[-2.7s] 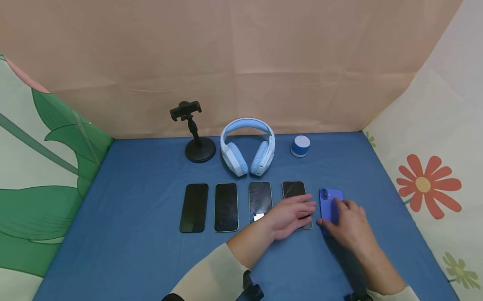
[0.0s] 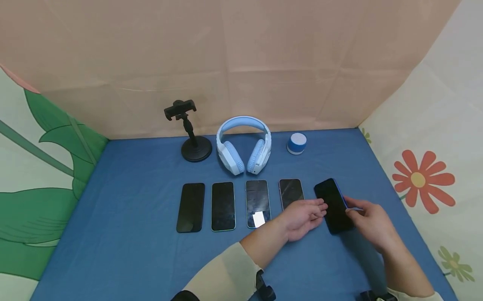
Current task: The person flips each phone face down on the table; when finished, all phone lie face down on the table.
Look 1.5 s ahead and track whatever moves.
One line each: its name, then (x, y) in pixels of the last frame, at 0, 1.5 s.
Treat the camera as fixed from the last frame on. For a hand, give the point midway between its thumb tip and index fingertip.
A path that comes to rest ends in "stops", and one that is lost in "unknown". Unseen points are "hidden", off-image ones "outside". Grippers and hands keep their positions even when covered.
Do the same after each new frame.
left hand: (321, 207) (314, 198)

